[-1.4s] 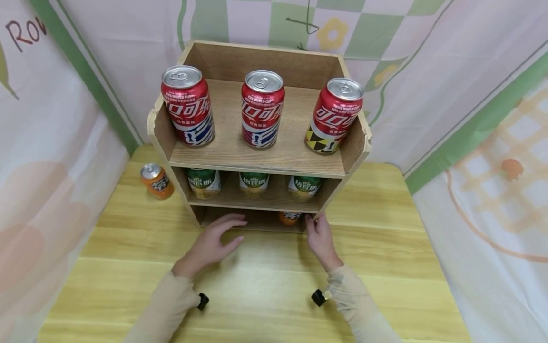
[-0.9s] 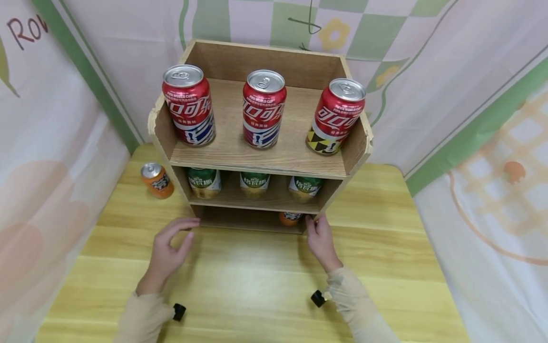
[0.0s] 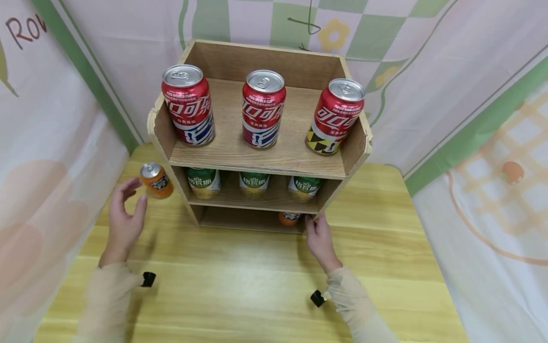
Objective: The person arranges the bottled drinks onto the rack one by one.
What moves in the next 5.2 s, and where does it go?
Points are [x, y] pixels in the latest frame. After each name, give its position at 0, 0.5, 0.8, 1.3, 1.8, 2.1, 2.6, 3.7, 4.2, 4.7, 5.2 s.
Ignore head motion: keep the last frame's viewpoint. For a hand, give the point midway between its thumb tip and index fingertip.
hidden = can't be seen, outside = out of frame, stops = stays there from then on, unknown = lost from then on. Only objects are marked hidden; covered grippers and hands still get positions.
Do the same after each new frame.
orange soda can: [157, 181] [157, 181] [157, 181] [157, 180] [157, 180] [158, 180] [157, 180] [156, 190] [156, 200] [157, 217] [166, 231]
left hand: [152, 188] [149, 168] [151, 161] [160, 163] [167, 168] [168, 170] [168, 170] [170, 181] [170, 193] [172, 211] [182, 225]

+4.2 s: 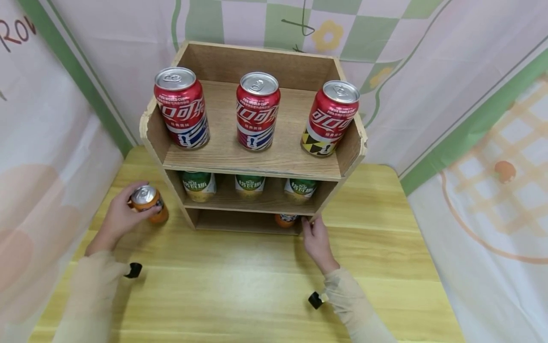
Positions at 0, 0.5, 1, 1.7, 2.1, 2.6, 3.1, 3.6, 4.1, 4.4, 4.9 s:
orange soda can: [150, 204] [151, 221] [160, 235] [186, 242] [204, 241] [221, 236] [233, 233] [242, 226] [244, 220] [247, 217] hidden
left hand: [165, 196] [167, 215] [177, 228] [205, 237] [223, 237] [239, 231] [250, 230] [258, 221] [262, 211] [262, 211] unknown

